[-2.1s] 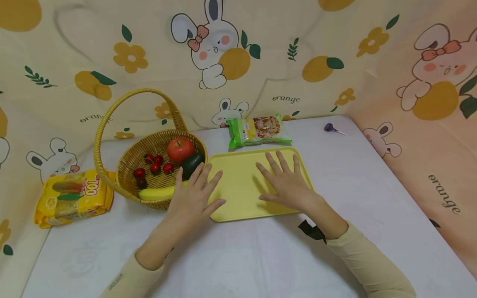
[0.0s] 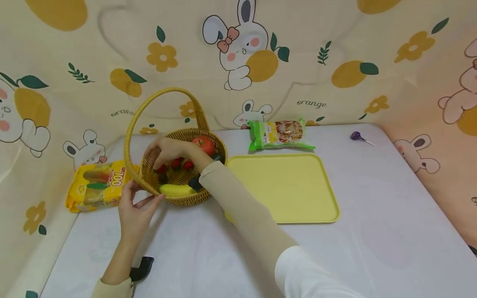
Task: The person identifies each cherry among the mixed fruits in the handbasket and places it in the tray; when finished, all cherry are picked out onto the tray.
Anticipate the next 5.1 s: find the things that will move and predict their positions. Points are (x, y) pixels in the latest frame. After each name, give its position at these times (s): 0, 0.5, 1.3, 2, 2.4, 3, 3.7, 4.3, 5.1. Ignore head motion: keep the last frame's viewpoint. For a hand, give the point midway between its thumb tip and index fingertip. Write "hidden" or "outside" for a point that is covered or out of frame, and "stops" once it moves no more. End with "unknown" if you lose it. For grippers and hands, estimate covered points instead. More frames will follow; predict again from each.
dark red cherry: (162, 178) hidden hidden hidden (160, 154) (240, 145) (239, 160) (239, 164) (239, 165)
right hand: (154, 164) (159, 175) (161, 181) (160, 185) (163, 157) (241, 145) (241, 162) (241, 167) (234, 143)

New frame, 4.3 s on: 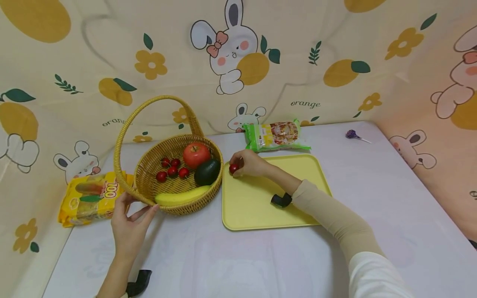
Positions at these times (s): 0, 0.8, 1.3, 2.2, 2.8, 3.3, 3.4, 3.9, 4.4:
dark red cherry: (161, 176) (161, 176) (161, 176) (157, 185) (155, 190) (153, 190) (155, 190) (159, 166) (236, 138)
right hand: (236, 171) (229, 147) (158, 158) (158, 178) (157, 190) (156, 192) (158, 193) (161, 170) (235, 137)

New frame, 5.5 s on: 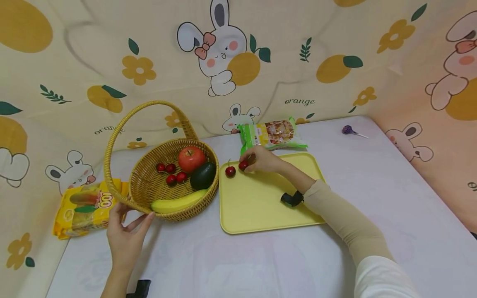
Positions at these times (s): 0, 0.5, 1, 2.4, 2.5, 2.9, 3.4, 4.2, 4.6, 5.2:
dark red cherry: (171, 180) (171, 180) (171, 180) (168, 193) (167, 194) (166, 194) (157, 169) (251, 157) (262, 163) (262, 166)
right hand: (247, 168) (247, 170) (233, 154) (166, 189) (169, 192) (169, 196) (159, 175) (251, 162) (262, 168) (263, 170)

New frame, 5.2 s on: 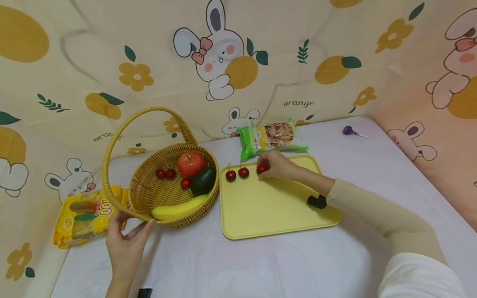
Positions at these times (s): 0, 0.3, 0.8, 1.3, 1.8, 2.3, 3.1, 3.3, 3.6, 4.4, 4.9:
dark red cherry: (160, 174) (160, 174) (160, 174) (160, 174) (160, 174) (160, 174) (153, 183) (156, 188) (157, 187) (204, 153) (272, 164)
right hand: (263, 173) (263, 172) (265, 167) (223, 153) (161, 159) (148, 168) (156, 187) (160, 190) (161, 190) (207, 153) (274, 164)

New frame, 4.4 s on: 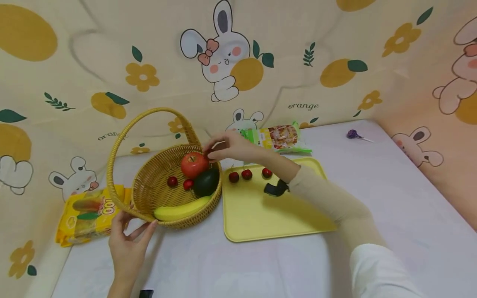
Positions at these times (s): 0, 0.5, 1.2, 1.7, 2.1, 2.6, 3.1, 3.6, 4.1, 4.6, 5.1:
dark red cherry: (209, 154) (276, 166) (285, 168) stops
right hand: (211, 155) (278, 167) (288, 168) (287, 170) (288, 171) (288, 165) (231, 159) (174, 181) (159, 186) (161, 186) (156, 185)

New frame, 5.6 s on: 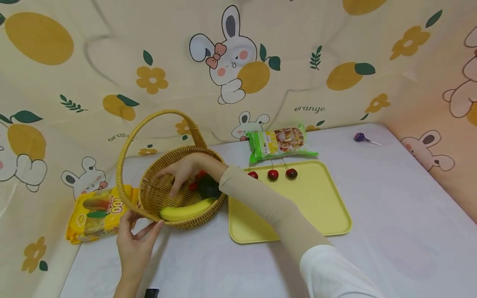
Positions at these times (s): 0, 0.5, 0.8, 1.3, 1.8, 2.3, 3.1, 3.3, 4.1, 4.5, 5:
dark red cherry: (193, 187) (193, 196) (194, 197) (193, 197) (188, 200) (176, 192) (238, 175) (249, 188) (251, 199) stops
right hand: (167, 188) (174, 195) (177, 195) (181, 197) (189, 205) (182, 196) (236, 181) (248, 193) (253, 206) (252, 201) (251, 200)

